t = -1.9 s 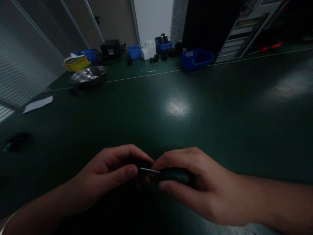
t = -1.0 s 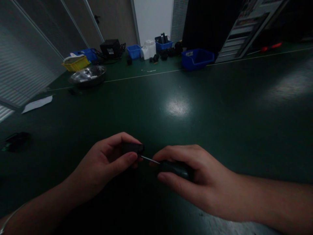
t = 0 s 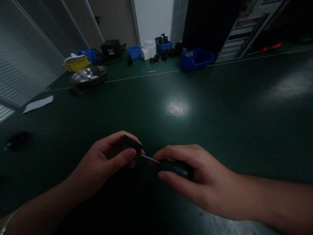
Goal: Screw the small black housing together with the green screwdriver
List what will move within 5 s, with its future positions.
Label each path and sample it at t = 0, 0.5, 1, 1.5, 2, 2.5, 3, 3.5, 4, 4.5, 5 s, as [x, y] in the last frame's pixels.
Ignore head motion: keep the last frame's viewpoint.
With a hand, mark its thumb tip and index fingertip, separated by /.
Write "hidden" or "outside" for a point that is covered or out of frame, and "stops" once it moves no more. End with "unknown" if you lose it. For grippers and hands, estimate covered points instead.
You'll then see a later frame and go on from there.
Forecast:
small black housing: [132, 144] [132, 143] [134, 147] [137, 146] [135, 149] [136, 152] [136, 153] [138, 155] [134, 151] [132, 153] [131, 153]
left hand: [139, 149]/[141, 149] [139, 149]/[141, 145] [140, 152]/[147, 142] [136, 153]/[146, 144] [139, 155]/[148, 147] [138, 159]/[149, 154] [139, 159]/[149, 153] [141, 160]/[149, 164] [140, 155]/[144, 158] [137, 157]/[142, 163] [137, 156]/[142, 162]

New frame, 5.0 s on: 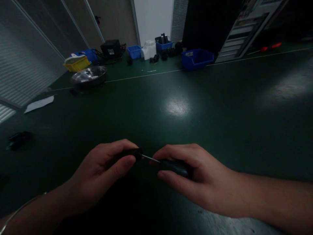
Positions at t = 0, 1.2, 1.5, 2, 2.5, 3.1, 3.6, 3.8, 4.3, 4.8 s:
small black housing: [132, 153] [131, 139] [133, 141] [136, 144] [136, 148] [137, 153] [137, 154] [138, 154] [138, 153] [139, 148]
left hand: [138, 156]/[142, 162] [130, 136]/[134, 131] [132, 137]/[137, 125] [137, 145]/[140, 139] [141, 153]/[146, 143] [145, 158]/[151, 149] [145, 161]/[152, 150] [145, 161]/[152, 151] [145, 159]/[152, 148] [140, 148]/[139, 140]
right hand: [160, 176]/[151, 170] [160, 179]/[152, 172] [158, 177]/[151, 169] [159, 178]/[151, 172] [159, 177]/[151, 170] [160, 179]/[150, 171] [159, 175]/[151, 169] [160, 178]/[151, 170] [152, 179]/[145, 169] [159, 176]/[151, 171]

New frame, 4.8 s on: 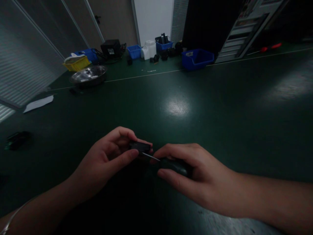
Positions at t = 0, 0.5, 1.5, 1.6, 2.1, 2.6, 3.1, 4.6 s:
small black housing: [140, 148] [136, 147] [136, 149] [135, 149] [136, 150] [138, 152] [138, 153] [140, 157]
green-handled screwdriver: [170, 164] [171, 165] [171, 165] [171, 165] [171, 167] [171, 168] [171, 169] [170, 171]
left hand: [140, 148]/[139, 140] [140, 151]/[134, 140] [137, 155]/[135, 144] [137, 155]/[134, 143] [141, 155]/[138, 146] [140, 155]/[139, 146] [139, 157]/[138, 149] [140, 159]/[142, 151]
right hand: [159, 175]/[152, 170] [160, 174]/[154, 170] [159, 174]/[153, 170] [159, 174]/[153, 169] [160, 175]/[152, 170] [161, 178]/[149, 169] [160, 179]/[148, 171] [161, 184]/[150, 177]

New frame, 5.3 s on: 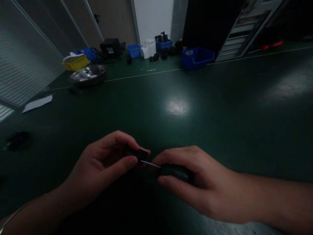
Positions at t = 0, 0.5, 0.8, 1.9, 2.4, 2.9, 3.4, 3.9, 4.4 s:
small black housing: [136, 154] [139, 160] [139, 158] [138, 156] [140, 160] [136, 153] [137, 157] [137, 151] [132, 148]
left hand: [139, 157]/[141, 148] [138, 162]/[141, 155] [139, 159]/[142, 152] [139, 160]/[141, 153] [139, 162]/[141, 154] [139, 159]/[139, 149] [137, 164]/[139, 155] [139, 155]/[141, 142] [139, 155]/[140, 144]
right hand: [160, 182]/[149, 173] [160, 187]/[149, 180] [161, 186]/[149, 177] [161, 184]/[148, 176] [160, 186]/[149, 180] [161, 183]/[148, 174] [160, 187]/[148, 179] [160, 182]/[148, 173] [160, 184]/[150, 174]

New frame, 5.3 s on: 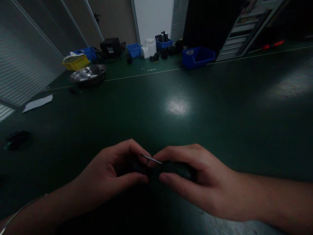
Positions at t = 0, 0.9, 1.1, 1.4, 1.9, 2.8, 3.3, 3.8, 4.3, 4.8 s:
small black housing: [139, 168] [137, 146] [137, 150] [135, 153] [138, 157] stops
left hand: [148, 180]/[149, 165] [141, 152]/[149, 134] [143, 157]/[147, 145] [143, 159]/[149, 150] [145, 164]/[152, 155] [146, 166]/[155, 158] stops
right hand: [161, 181]/[148, 173] [160, 180]/[146, 164] [159, 181]/[146, 163] [160, 182]/[148, 166] [160, 183]/[145, 167] stops

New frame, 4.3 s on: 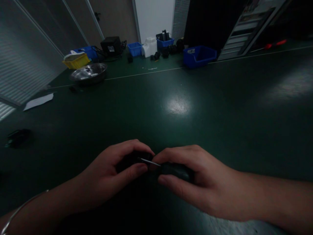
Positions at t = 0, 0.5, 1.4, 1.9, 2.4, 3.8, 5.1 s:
small black housing: [137, 159] [136, 159] [136, 159] [135, 158] [132, 154] [134, 155] [137, 157]
left hand: [147, 166]/[156, 158] [146, 164]/[155, 158] [147, 165]/[155, 160] [145, 163]/[154, 156] [142, 161]/[149, 150] [145, 163]/[150, 152] [146, 166]/[155, 155]

